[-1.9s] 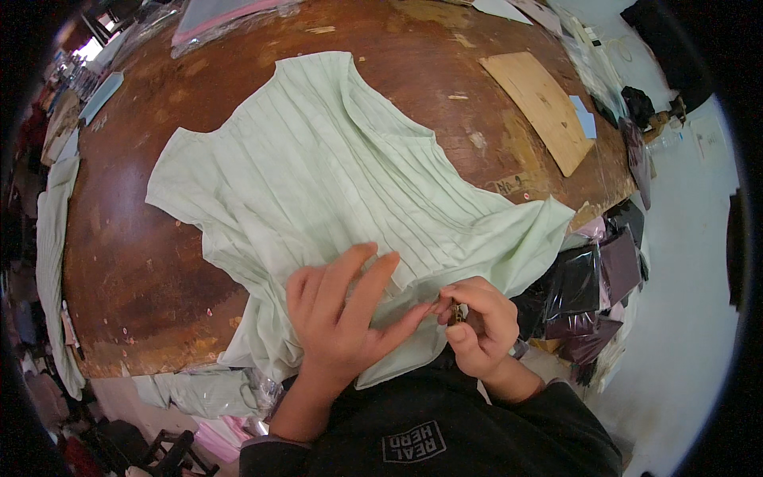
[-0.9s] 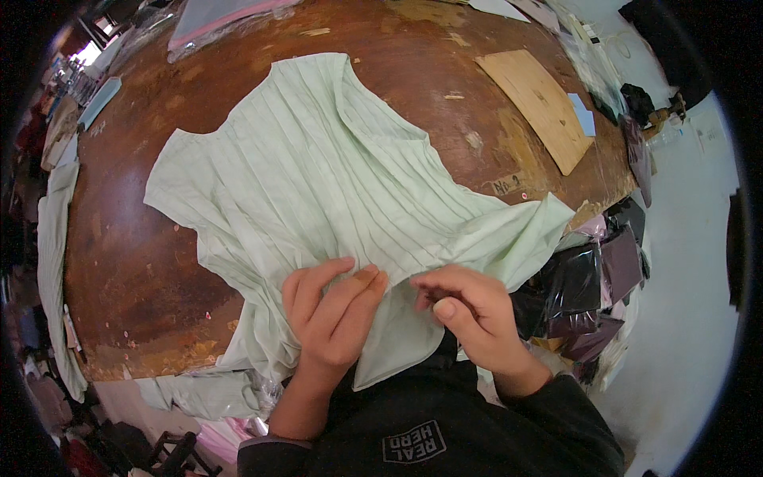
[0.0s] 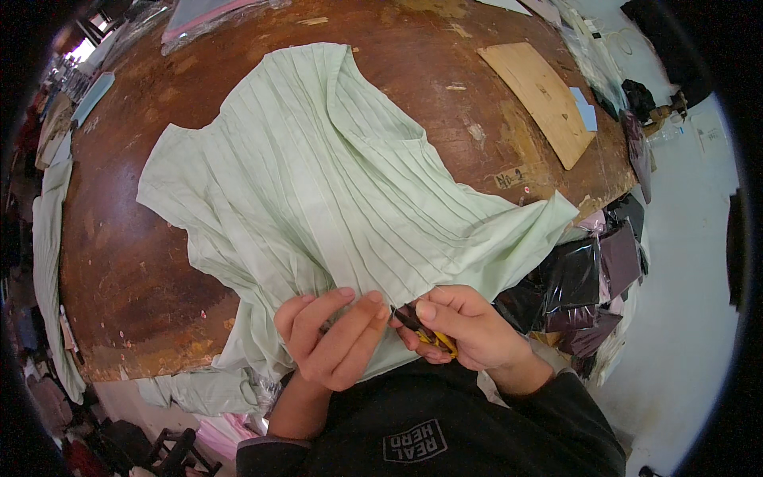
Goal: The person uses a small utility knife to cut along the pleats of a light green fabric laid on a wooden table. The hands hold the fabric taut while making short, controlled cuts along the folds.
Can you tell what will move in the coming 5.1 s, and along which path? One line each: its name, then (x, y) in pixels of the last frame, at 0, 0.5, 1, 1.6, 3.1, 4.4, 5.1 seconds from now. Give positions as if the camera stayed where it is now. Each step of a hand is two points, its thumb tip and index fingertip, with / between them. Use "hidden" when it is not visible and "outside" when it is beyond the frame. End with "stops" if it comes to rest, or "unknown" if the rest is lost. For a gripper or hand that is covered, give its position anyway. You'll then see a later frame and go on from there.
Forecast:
light green pleated garment: (334, 221) (334, 217) (334, 217) (333, 217) (331, 219) (330, 202) (318, 207)
yellow-handled thread snips: (423, 332) (420, 323) (408, 316) (436, 307) (450, 316) (456, 257) (435, 265)
left hand: (381, 318)/(380, 309) (380, 315)/(382, 310) (380, 313)/(382, 312) (381, 314)/(386, 314) (381, 314)/(385, 318) (359, 292)/(372, 278) (378, 284)/(375, 277)
right hand: (420, 303)/(396, 327) (414, 304)/(394, 319) (409, 307)/(396, 314) (418, 315)/(431, 288) (416, 322)/(430, 292) (445, 255)/(434, 239) (399, 256)/(400, 258)

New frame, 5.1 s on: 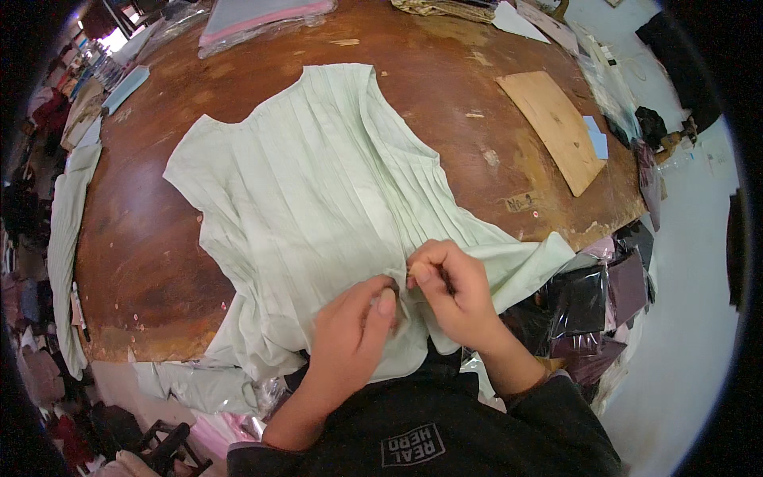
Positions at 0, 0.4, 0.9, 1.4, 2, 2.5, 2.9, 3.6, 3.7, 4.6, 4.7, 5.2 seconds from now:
yellow-handled thread snips: (445, 280) (441, 286) (477, 273) (455, 307) (435, 268) (428, 285) (426, 287) (436, 300) (433, 303) (435, 278) (432, 282) (419, 288)
left hand: (391, 294)/(389, 288) (355, 270)/(375, 272) (343, 275)/(362, 269) (364, 284)/(369, 290) (364, 287)/(366, 293) (364, 289)/(366, 298) (365, 290)/(367, 299) (350, 285)/(359, 276) (361, 277)/(361, 266) (373, 284)/(355, 279) stops
right hand: (412, 270)/(413, 272) (415, 281)/(419, 273) (447, 252)/(446, 253) (417, 286)/(415, 263) (416, 288)/(423, 247) (410, 300)/(414, 275) (408, 300)/(412, 278) (409, 314)/(419, 278) (407, 317)/(418, 283) (417, 291)/(423, 262) (413, 295)/(420, 266) (407, 301)/(411, 272)

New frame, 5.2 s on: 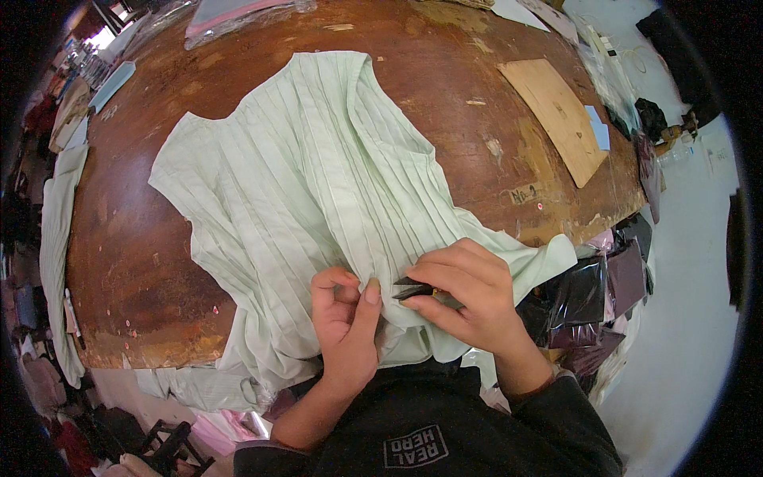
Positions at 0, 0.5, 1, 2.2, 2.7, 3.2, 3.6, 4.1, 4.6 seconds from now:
yellow-handled thread snips: (423, 289) (419, 292) (412, 295) (433, 345) (430, 338) (429, 334) (427, 333) (426, 343) (472, 326)
left hand: (373, 285)/(349, 275) (376, 288)/(351, 278) (373, 294)/(349, 288) (387, 304)/(352, 289) (387, 302)/(354, 287) (390, 303)/(358, 293) (393, 302)/(363, 295) (384, 293)/(356, 273) (394, 284)/(347, 243)
right hand: (410, 302)/(415, 272) (408, 304)/(414, 279) (406, 305)/(411, 282) (426, 322)/(406, 314) (435, 313)/(409, 307) (426, 309)/(410, 304) (417, 310)/(407, 301) (401, 353)/(415, 318) (447, 338)/(464, 303)

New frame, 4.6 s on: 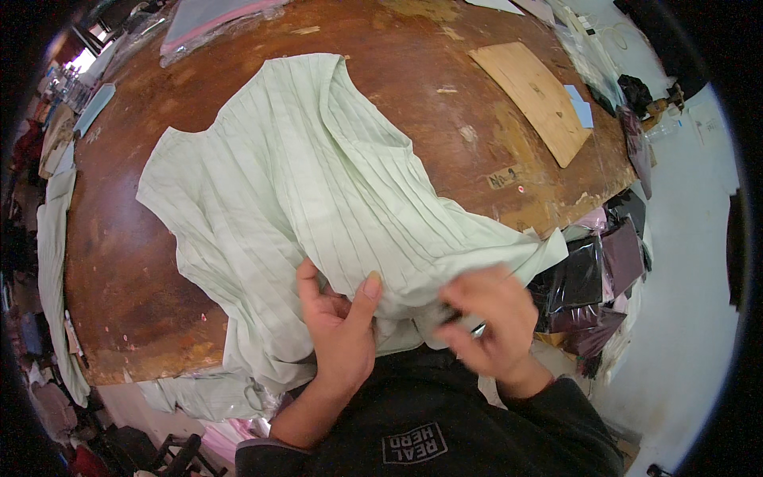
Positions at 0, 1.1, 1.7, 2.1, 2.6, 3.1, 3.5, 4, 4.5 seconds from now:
yellow-handled thread snips: (451, 316) (409, 280) (406, 284) (398, 289) (455, 303) (421, 333) stops
left hand: (372, 279)/(324, 242) (371, 279)/(326, 247) (372, 280)/(326, 247) (369, 283)/(325, 240) (371, 284)/(328, 251) (377, 288)/(335, 256) (379, 288)/(338, 254) unknown
right hand: (427, 330)/(439, 293) (408, 294)/(406, 265) (404, 298)/(403, 270) (400, 300)/(399, 278) (432, 335)/(435, 288) (412, 310)/(394, 310) (411, 308)/(397, 306) stops

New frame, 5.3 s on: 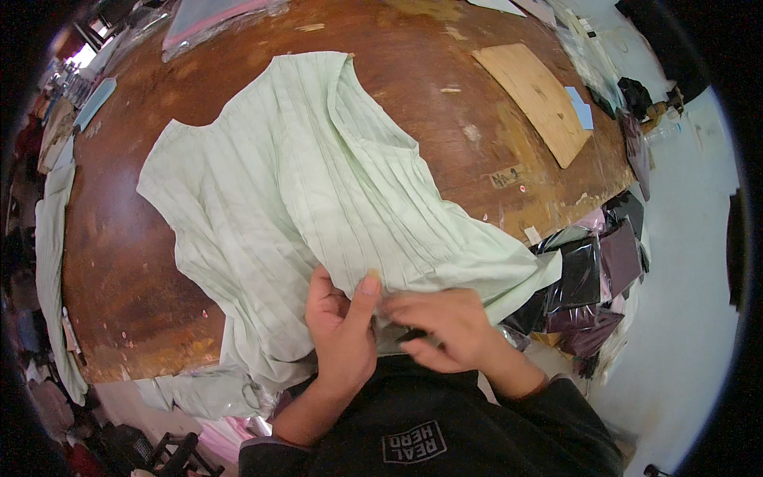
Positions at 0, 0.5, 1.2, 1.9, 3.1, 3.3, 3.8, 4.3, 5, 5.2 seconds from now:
light green pleated garment: (325, 216) (326, 215) (324, 221) (315, 210) (307, 214) stops
yellow-handled thread snips: (416, 334) (424, 315) (440, 326) (413, 300) (420, 267) (417, 268) (396, 273) (393, 277) (436, 271) (391, 331)
left hand: (373, 276)/(351, 247) (368, 279)/(357, 250) (366, 275)/(359, 254) (358, 254)/(342, 227) (366, 264)/(347, 233) (364, 264)/(346, 232) (360, 263)/(341, 234) (366, 267)/(346, 237) (365, 268)/(347, 239) (359, 266)/(348, 240)
right hand: (400, 359)/(399, 325) (403, 298)/(403, 283) (412, 305)/(420, 291) (397, 296)/(393, 266) (400, 282)/(411, 245) (408, 283)/(412, 249) (402, 284)/(400, 257) (403, 285)/(400, 260) (409, 289)/(423, 255) (390, 330)/(395, 304)

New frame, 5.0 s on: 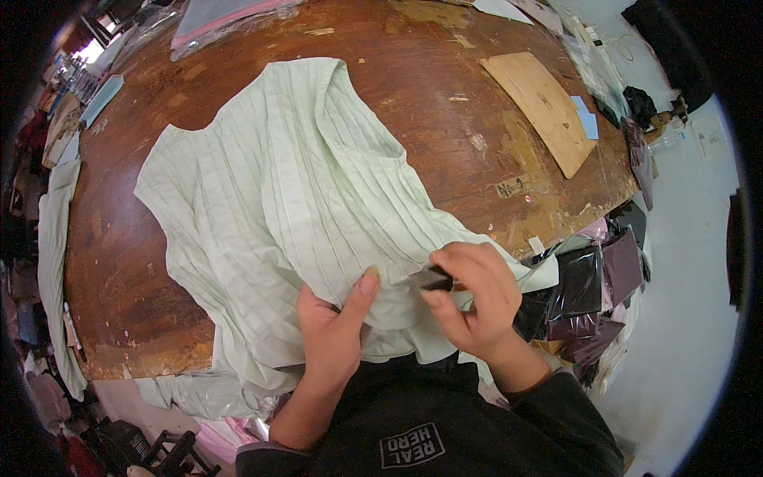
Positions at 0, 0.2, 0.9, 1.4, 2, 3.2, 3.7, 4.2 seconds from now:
yellow-handled thread snips: (441, 280) (394, 338) (431, 304) (459, 275) (456, 268) (398, 277) (397, 280) (410, 281)
right hand: (414, 298)/(429, 265) (393, 337)/(399, 312) (400, 343)/(399, 318) (417, 283)/(427, 246) (416, 272)/(421, 258) (399, 288)/(390, 260) (399, 292)/(390, 264) (395, 294)/(386, 260)

